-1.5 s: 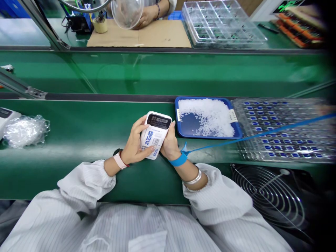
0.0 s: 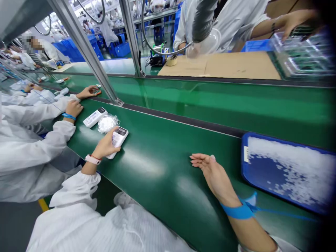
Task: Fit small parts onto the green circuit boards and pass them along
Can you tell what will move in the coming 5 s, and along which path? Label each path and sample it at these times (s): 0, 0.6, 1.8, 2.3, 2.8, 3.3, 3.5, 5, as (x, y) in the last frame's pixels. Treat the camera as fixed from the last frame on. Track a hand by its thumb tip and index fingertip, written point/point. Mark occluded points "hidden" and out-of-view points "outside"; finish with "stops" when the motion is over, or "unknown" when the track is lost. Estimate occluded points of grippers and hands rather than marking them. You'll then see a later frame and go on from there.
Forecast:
left hand: (121, 147)/(119, 127) (205, 170)/(209, 145) (209, 169)/(215, 164) (212, 176)/(217, 167) (214, 178)/(219, 169) (214, 176)/(221, 167) stops
right hand: (210, 154)/(193, 156) (214, 157)/(196, 155) (206, 161)/(201, 165) (206, 162)/(202, 168) stops

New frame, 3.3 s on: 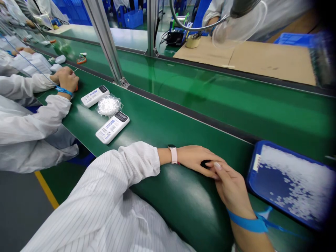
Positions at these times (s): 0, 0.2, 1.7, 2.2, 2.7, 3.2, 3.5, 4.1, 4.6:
left hand: (219, 180)/(228, 170) (217, 178)/(226, 170) (218, 179)/(225, 168) (211, 175)/(226, 170) (211, 173)/(222, 168) (212, 173)/(220, 168) (212, 170)/(223, 165) (212, 161)/(221, 159) (218, 160)/(212, 159)

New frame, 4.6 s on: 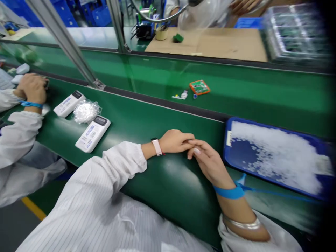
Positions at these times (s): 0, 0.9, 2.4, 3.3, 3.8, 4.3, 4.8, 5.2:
green circuit board in orange frame: (200, 87) (178, 83) (201, 156) (195, 153) (199, 153) (202, 153) (204, 154) (201, 154)
left hand: (197, 144)/(193, 144) (172, 83)/(166, 80) (193, 145)/(193, 147) (190, 144)/(189, 147) (190, 145)/(190, 145) (190, 146)/(191, 145) (194, 145)/(194, 147) (192, 147)/(191, 149)
right hand: (196, 148)/(190, 142) (282, 139)/(270, 137) (196, 146)/(194, 149) (194, 146)/(193, 151) (211, 143)/(208, 147) (236, 144)/(233, 147) (201, 146)/(199, 149) (196, 147)/(195, 151)

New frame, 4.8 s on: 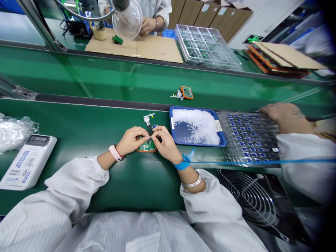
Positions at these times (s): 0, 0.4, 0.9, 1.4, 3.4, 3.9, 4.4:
green circuit board in orange frame: (147, 144) (147, 146) (147, 143) (125, 75) hidden hidden hidden
green circuit board in orange frame: (187, 92) (187, 92) (187, 92) (187, 92) hidden hidden (182, 132)
left hand: (149, 137)/(149, 139) (148, 139)/(149, 141) (149, 150)/(149, 134) (133, 83)/(121, 69) unknown
right hand: (154, 136)/(153, 139) (151, 138)/(151, 141) (162, 131)/(160, 134) (177, 126)/(175, 130) unknown

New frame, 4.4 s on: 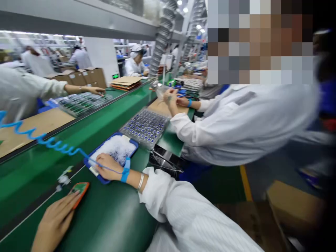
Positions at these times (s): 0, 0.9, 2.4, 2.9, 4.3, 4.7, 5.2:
green circuit board in orange frame: (78, 194) (78, 231) (83, 225) (83, 224) (84, 225) (88, 222) (83, 218)
left hand: (75, 212)/(80, 199) (75, 222)/(78, 216) (79, 216)/(83, 214) (77, 217)/(80, 216) (78, 217)/(81, 217) (79, 218)/(82, 219) (85, 231)/(72, 208)
right hand: (96, 169)/(97, 172) (82, 210)/(82, 214) (81, 211)/(86, 214) (84, 185)/(85, 190) (80, 214)/(82, 217) (84, 212)/(86, 216) (88, 181)/(90, 183)

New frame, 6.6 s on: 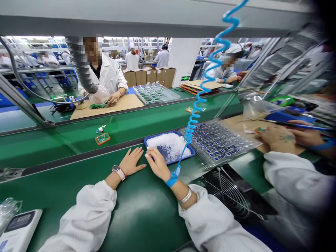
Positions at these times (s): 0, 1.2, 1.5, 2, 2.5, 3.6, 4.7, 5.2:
left hand: (147, 166)/(145, 151) (129, 176)/(125, 162) (133, 184)/(127, 165) (127, 177)/(127, 166) (128, 183)/(125, 167) stops
right hand: (147, 154)/(146, 158) (128, 181)/(128, 165) (131, 201)/(128, 177) (129, 179)/(127, 165) (129, 179)/(126, 167) unknown

